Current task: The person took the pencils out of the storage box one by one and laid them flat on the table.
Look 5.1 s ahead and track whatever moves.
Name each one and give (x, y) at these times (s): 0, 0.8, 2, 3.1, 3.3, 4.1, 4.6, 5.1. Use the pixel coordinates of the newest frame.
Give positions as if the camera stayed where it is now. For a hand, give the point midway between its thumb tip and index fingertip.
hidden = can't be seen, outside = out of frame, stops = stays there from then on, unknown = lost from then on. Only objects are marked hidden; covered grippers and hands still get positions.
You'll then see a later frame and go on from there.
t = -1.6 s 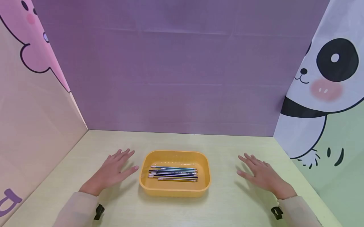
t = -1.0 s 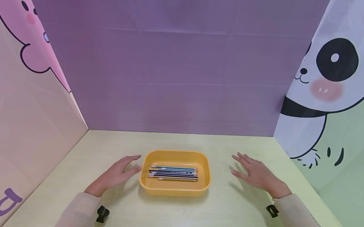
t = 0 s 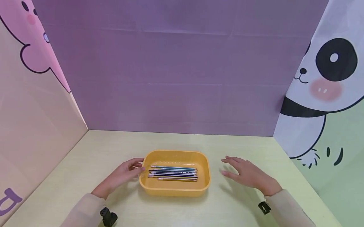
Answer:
right hand: (217, 165) (209, 164) (193, 159) (177, 157) (174, 157) (168, 161) (166, 165) (166, 167)

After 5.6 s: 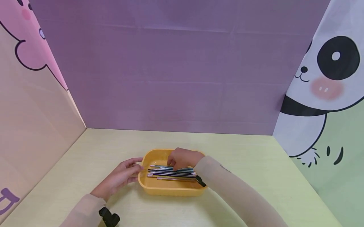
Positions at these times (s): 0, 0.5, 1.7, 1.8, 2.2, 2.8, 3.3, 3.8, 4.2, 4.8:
teal patterned pencil: (173, 166) (174, 168) (177, 162) (178, 161) (180, 158) (189, 155) (199, 156) (209, 157) (217, 157) (223, 164)
right hand: (166, 167) (167, 169) (170, 162) (170, 161) (172, 158) (181, 155) (190, 155) (200, 155) (207, 155) (214, 162)

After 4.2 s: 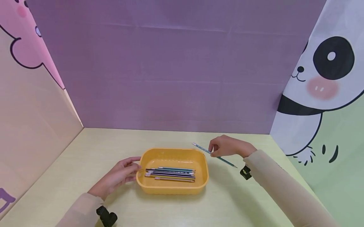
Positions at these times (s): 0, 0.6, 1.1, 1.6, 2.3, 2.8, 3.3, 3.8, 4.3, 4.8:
teal patterned pencil: (215, 156) (221, 163) (222, 168) (222, 173) stops
right hand: (205, 154) (211, 160) (213, 165) (213, 170) (213, 170) (213, 169) (212, 163) (209, 156) (203, 152) (194, 151)

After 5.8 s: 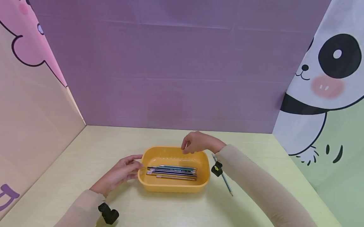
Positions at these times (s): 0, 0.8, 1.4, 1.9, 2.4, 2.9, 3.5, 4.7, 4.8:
right hand: (178, 151) (169, 156) (168, 160) (166, 164) (166, 166) (166, 168) (166, 167) (167, 161) (167, 160)

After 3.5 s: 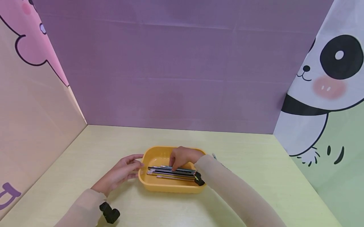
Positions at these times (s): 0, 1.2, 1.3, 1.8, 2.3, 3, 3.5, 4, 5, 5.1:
teal and silver pencil: (179, 168) (181, 161) (180, 161) (183, 157) (191, 154) (202, 154) (209, 156) (218, 159) (230, 164) (231, 165)
right hand: (167, 167) (168, 161) (168, 160) (171, 156) (178, 153) (188, 152) (195, 153) (204, 155) (215, 158) (216, 159)

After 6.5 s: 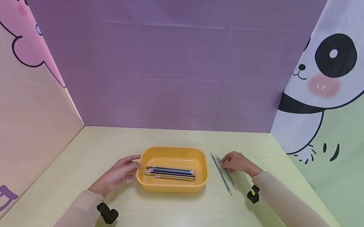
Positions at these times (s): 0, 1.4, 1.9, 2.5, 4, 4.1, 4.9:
right hand: (215, 163) (211, 152) (206, 148) (196, 148) (170, 155) (169, 155) (161, 162)

